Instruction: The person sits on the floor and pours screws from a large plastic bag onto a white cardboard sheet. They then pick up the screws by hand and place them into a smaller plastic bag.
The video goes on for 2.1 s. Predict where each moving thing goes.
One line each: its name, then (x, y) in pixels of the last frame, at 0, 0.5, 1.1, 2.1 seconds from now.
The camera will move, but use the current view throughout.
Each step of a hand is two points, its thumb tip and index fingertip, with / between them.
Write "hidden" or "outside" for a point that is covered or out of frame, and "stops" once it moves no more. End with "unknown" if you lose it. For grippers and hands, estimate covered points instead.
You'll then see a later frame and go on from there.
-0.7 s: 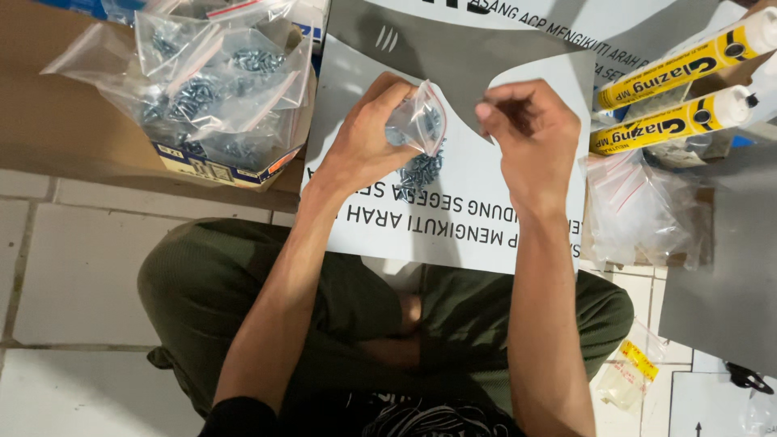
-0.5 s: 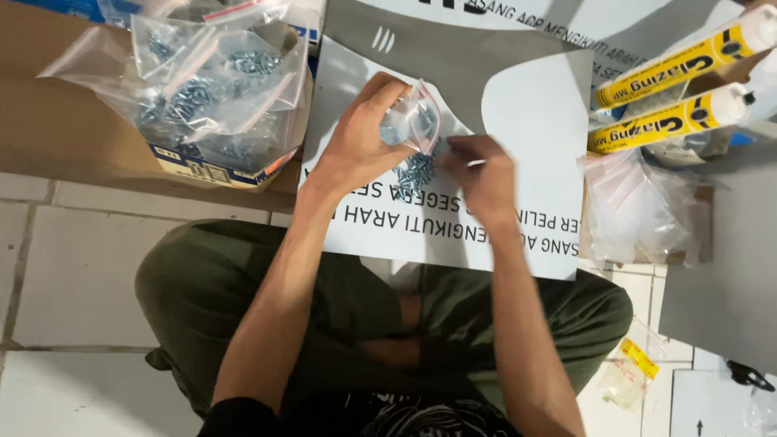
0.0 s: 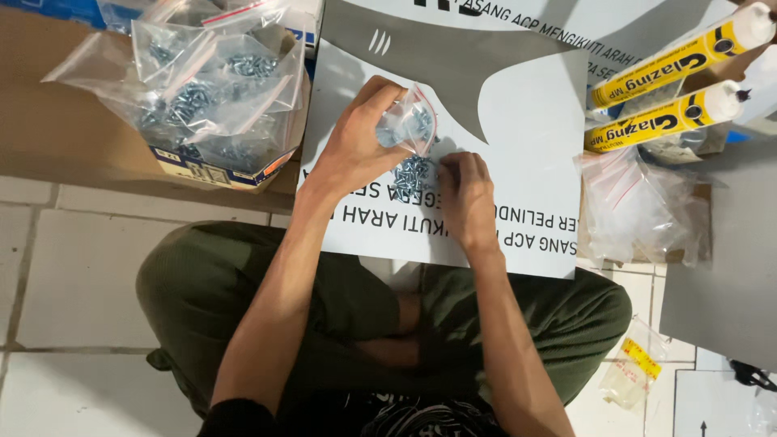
right hand: (446, 170)/(445, 164) (457, 111)/(453, 95) (451, 144)/(443, 129) (437, 107)/(433, 90)

